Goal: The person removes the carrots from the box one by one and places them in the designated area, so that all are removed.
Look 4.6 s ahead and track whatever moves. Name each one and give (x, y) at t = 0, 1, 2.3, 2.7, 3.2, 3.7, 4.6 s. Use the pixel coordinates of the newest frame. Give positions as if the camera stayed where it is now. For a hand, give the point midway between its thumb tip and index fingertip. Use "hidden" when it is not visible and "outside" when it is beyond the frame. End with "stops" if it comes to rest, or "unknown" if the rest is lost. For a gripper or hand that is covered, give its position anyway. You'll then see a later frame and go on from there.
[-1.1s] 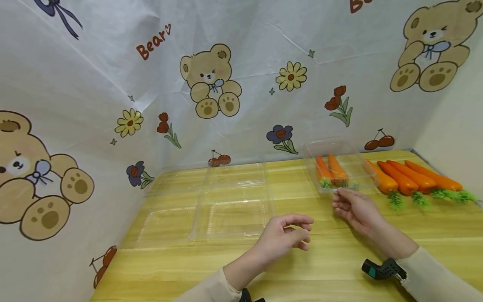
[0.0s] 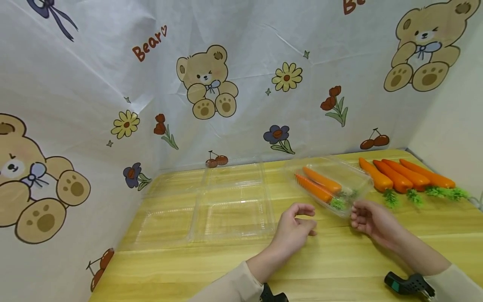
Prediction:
light orange toy carrot: (324, 181) (324, 187) (326, 192) stops
dark orange toy carrot: (315, 190) (320, 198) (328, 205) stops
left hand: (321, 218) (312, 212) (303, 203) (305, 204) stops
right hand: (358, 206) (375, 210) unknown

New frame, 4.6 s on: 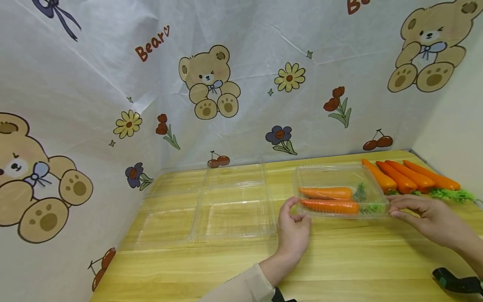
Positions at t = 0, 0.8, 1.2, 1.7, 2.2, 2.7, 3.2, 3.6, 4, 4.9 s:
clear plastic clamshell box: (340, 192) (340, 192) (340, 192) (340, 191) (341, 190) (341, 188) (341, 183) (337, 178) (335, 175) (334, 175)
right hand: (395, 214) (393, 210) (392, 209) (399, 203) (401, 190) (404, 171) (395, 147) (385, 134) (375, 131) (365, 142)

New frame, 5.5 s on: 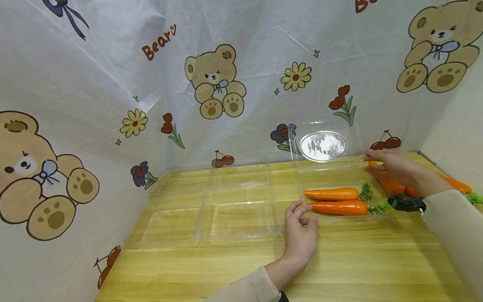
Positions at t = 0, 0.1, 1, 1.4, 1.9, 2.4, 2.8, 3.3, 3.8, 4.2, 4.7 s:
light orange toy carrot: (334, 194) (334, 194) (334, 194) (334, 194) (334, 194) (334, 194) (336, 196) (335, 197) (336, 196) (337, 194) (349, 185)
right hand: (371, 153) (371, 154) (358, 164) (349, 172) (342, 183) (340, 191) (339, 196) (339, 195) (340, 198) (340, 195) (351, 185)

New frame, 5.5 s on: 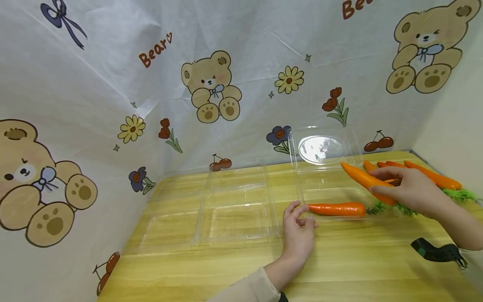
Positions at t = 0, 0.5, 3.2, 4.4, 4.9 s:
light orange toy carrot: (371, 184) (386, 191) (425, 219) (418, 213) (418, 213)
right hand: (373, 183) (391, 189) (421, 199) (366, 190) (358, 193)

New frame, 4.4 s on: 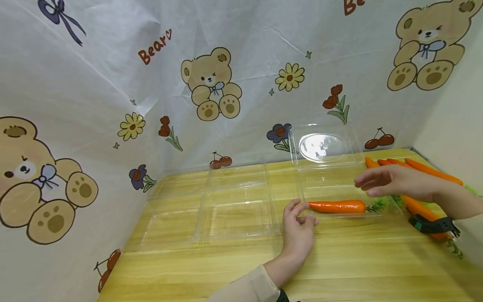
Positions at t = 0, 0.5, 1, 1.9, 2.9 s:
dark orange toy carrot: (339, 206) (339, 206) (339, 206) (338, 207) (342, 189)
right hand: (367, 188) (358, 191) (352, 198) (352, 209) (354, 191)

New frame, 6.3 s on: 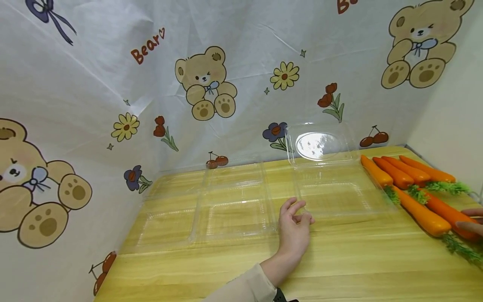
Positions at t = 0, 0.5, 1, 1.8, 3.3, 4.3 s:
clear plastic clamshell box: (333, 176) (333, 176) (333, 176) (333, 176) (330, 188) (311, 195)
left hand: (312, 211) (312, 211) (311, 211) (312, 211) (308, 214) (287, 216)

